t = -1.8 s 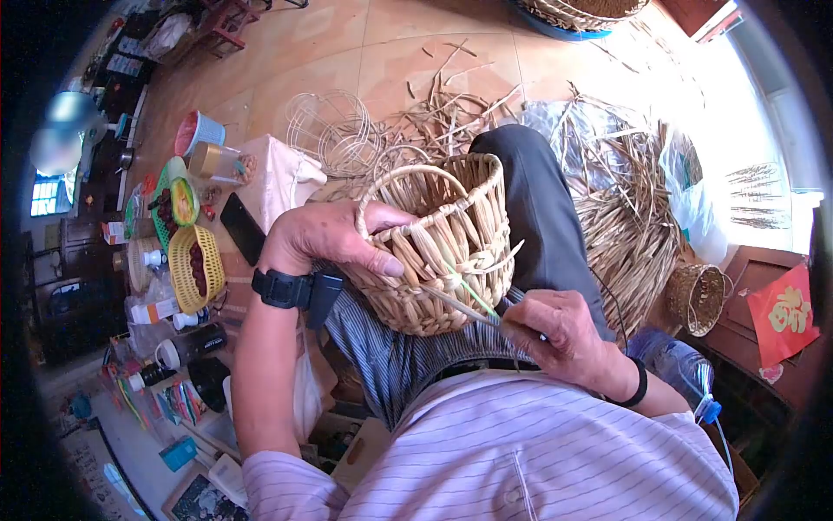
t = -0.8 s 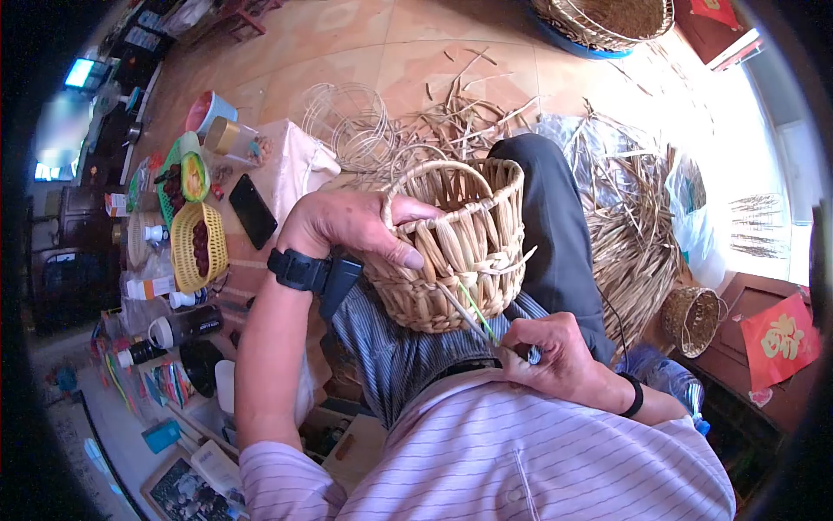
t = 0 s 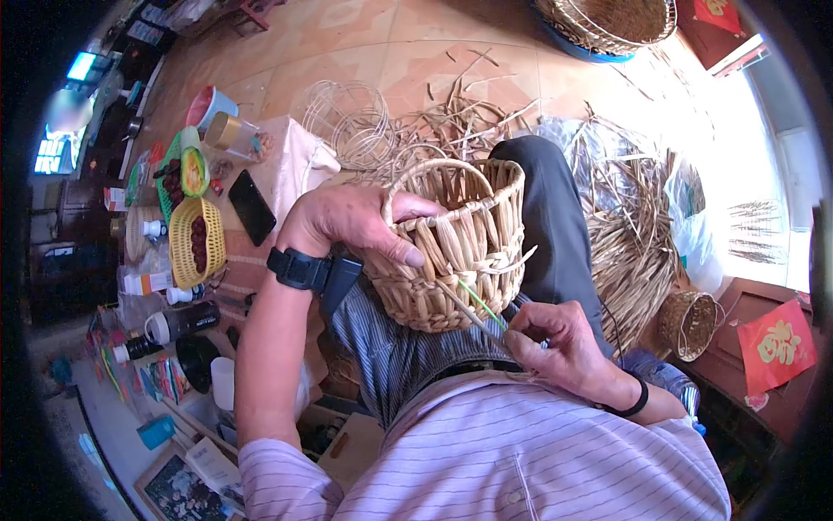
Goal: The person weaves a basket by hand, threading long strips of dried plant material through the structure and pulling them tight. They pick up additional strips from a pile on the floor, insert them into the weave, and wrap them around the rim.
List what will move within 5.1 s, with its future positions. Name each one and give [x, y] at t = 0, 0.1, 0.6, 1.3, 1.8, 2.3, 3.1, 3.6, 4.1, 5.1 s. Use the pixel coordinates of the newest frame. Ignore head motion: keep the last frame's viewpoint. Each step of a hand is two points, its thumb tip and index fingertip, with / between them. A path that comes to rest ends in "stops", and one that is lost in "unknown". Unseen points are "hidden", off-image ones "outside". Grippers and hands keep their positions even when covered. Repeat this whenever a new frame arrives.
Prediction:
thin green threading tool: [482, 303] [478, 296] [463, 283] [515, 309] [497, 315] hidden hidden hidden hidden [436, 139]
left hand: [420, 267]/[448, 231] [420, 269]/[451, 231] [425, 272]/[450, 238] [437, 286]/[423, 236] [440, 297]/[444, 252] [441, 304]/[450, 263] [439, 297]/[456, 254] [436, 292]/[448, 251] [431, 286]/[445, 249] [428, 292]/[449, 246]
right hand: [508, 339]/[513, 347] [514, 332]/[516, 338] [477, 307]/[482, 304] [489, 247]/[461, 237] [477, 247]/[453, 240] [455, 254]/[435, 244] [483, 229]/[472, 221] [481, 230]/[465, 219] [507, 213]/[478, 192] [487, 166]/[482, 157]

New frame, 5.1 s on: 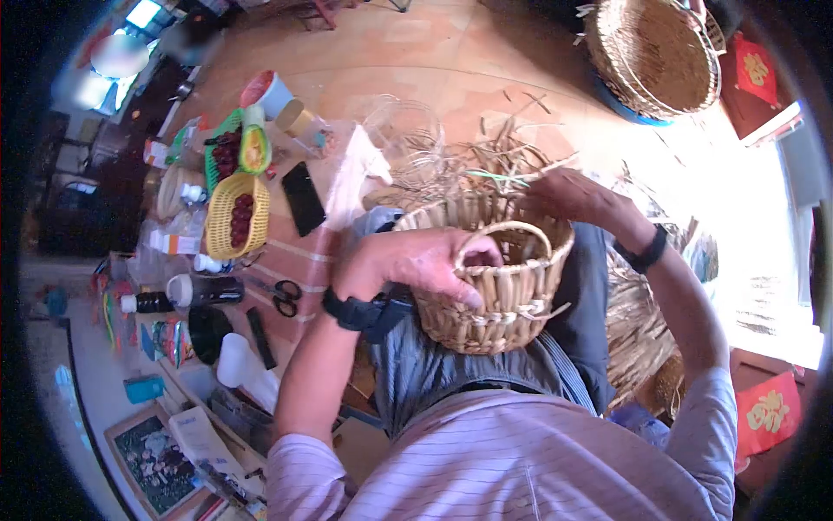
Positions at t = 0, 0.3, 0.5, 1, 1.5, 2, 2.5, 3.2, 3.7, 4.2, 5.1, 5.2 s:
small woven basket with handles: [488, 274] [485, 272] [485, 272] [485, 272] [481, 273] [479, 272] [503, 208] [483, 206] [492, 218] [476, 221] [440, 214] [439, 211]
thin green threading tool: [497, 177] [601, 90] [578, 166] [327, 246] [279, 245] [287, 244] stops
left hand: [473, 310]/[497, 274] [410, 194]/[434, 191] [391, 215]/[420, 208] [348, 248]/[382, 256] [296, 248]/[299, 252] [308, 217]/[301, 210] [441, 213]/[479, 201] [497, 274]/[504, 239] [497, 277]/[494, 228] [463, 272]/[452, 245] [428, 259]/[417, 228] [431, 256]/[413, 223]
right hand: [536, 210]/[533, 201] [597, 119]/[597, 141] [566, 199]/[564, 176] [483, 306]/[490, 294] [566, 254]/[568, 235] [527, 263]/[533, 243] [506, 343]/[501, 333] [531, 350]/[520, 328] [557, 287]/[528, 303] [550, 310]/[535, 327] [598, 346]/[598, 342] [600, 333]/[603, 326]

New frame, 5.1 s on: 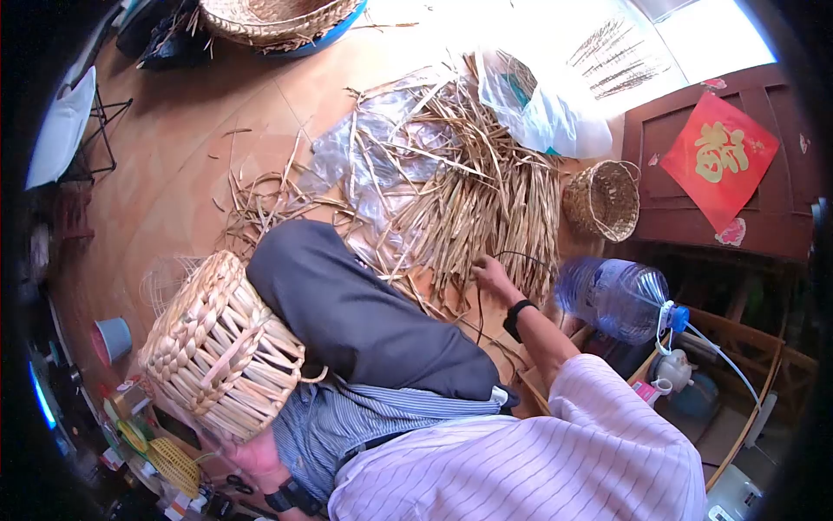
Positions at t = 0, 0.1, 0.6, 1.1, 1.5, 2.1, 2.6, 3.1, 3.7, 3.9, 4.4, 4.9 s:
long flat dried plant strip: hidden hidden hidden hidden hidden hidden [457, 217] [463, 231] [371, 303] [318, 311] [355, 375] [313, 434]
left hand: [217, 433]/[208, 398] [215, 432]/[203, 400] [209, 429]/[204, 401] [221, 435]/[211, 402] [221, 435]/[213, 402] [223, 438]/[212, 403] [225, 437]/[211, 404] [226, 427]/[220, 396] [233, 427]/[240, 399] [230, 435]/[248, 403] [296, 447]/[292, 445] [283, 484]/[280, 489]
right hand: [471, 270]/[470, 263] [462, 258]/[460, 247] [463, 258]/[472, 245] [488, 247]/[486, 233] [491, 264]/[489, 256] [475, 236]/[479, 230] [442, 250]/[443, 252] [464, 266]/[470, 265] [376, 309]/[343, 260] [310, 413]/[306, 401] [314, 444]/[299, 434] [369, 369]/[362, 364]

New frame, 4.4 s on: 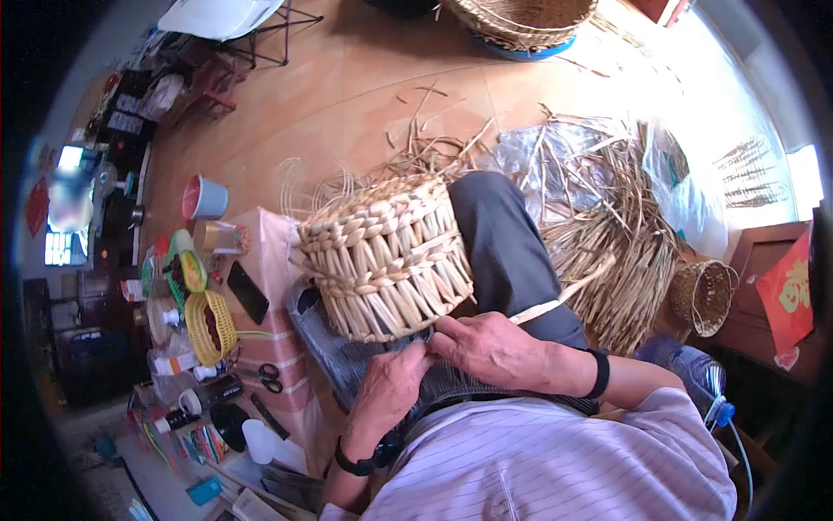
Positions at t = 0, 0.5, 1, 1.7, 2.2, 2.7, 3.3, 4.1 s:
long flat dried plant strip: [534, 311] [465, 350] [490, 354] [417, 337] [412, 337] [420, 341] [438, 353] [438, 329]
left hand: [432, 358]/[425, 356] [393, 389]/[384, 393] [405, 383]/[389, 387] [375, 345]/[396, 341] [384, 333]/[391, 323] [375, 328]/[388, 319] [378, 331]/[386, 321] [399, 342]/[391, 316]
right hand: [452, 362]/[445, 346] [541, 315]/[540, 307] [578, 271]/[577, 255] [402, 346]/[419, 336] [385, 342]/[391, 342] [381, 336]/[393, 330] [397, 342]/[410, 345] [394, 330]/[396, 324]

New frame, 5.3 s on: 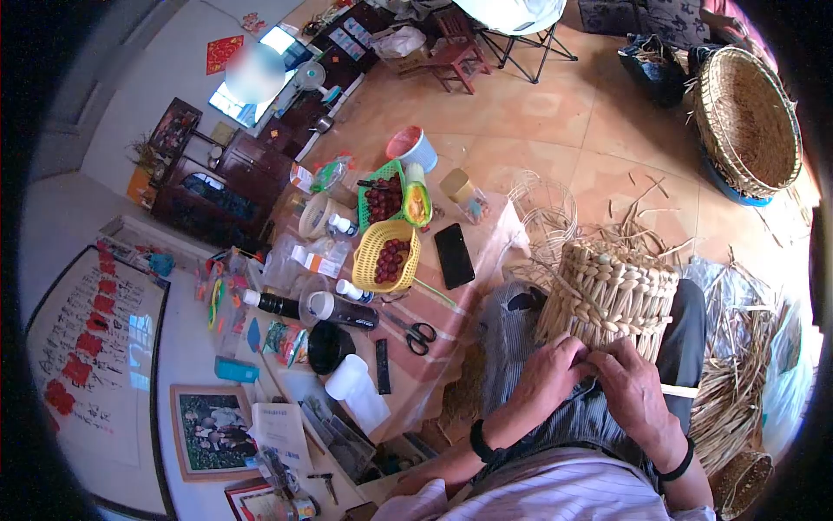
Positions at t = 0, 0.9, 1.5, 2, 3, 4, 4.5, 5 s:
long flat dried plant strip: [625, 378] [614, 363] [584, 358] [600, 360] [642, 379] [617, 377] [610, 378] [606, 371]
left hand: [585, 364]/[580, 354] [567, 352]/[554, 352] [469, 336]/[458, 346] [447, 383]/[440, 383] [595, 373]/[598, 341] [598, 367]/[597, 345] [584, 354]/[596, 345] [593, 368]/[601, 358]
right hand: [606, 375]/[591, 360] [608, 374]/[586, 352] [629, 393]/[618, 363] [629, 406]/[625, 370] [624, 376]/[622, 376] [610, 364]/[610, 348] [606, 367]/[606, 351] [608, 363]/[614, 350]

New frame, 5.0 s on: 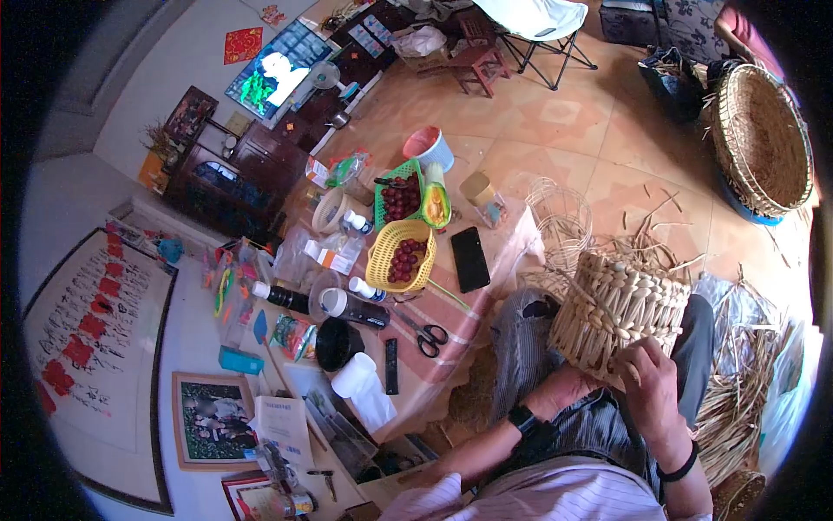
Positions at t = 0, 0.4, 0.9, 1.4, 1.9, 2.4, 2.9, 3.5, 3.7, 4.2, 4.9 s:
long flat dried plant strip: [614, 380] [615, 383] [620, 384] [611, 388] [612, 386] [613, 383] [617, 387] [633, 397] stops
left hand: [601, 377]/[609, 367] [598, 378]/[604, 366] [594, 375]/[598, 354] [579, 371]/[585, 349] [593, 379]/[597, 351] [595, 391]/[604, 377] [586, 386]/[594, 376] [611, 376]/[618, 363] [606, 375]/[607, 361] [599, 362]/[599, 338] [615, 388]/[623, 368]
right hand: [618, 372]/[625, 359] [625, 360]/[627, 350] [629, 355]/[631, 350] [636, 377]/[649, 369] [634, 377]/[643, 368] [631, 380]/[638, 367] [635, 385]/[643, 374] [653, 363]/[638, 375] [671, 382]/[655, 410] [701, 387]/[683, 409] [625, 410]/[636, 392]

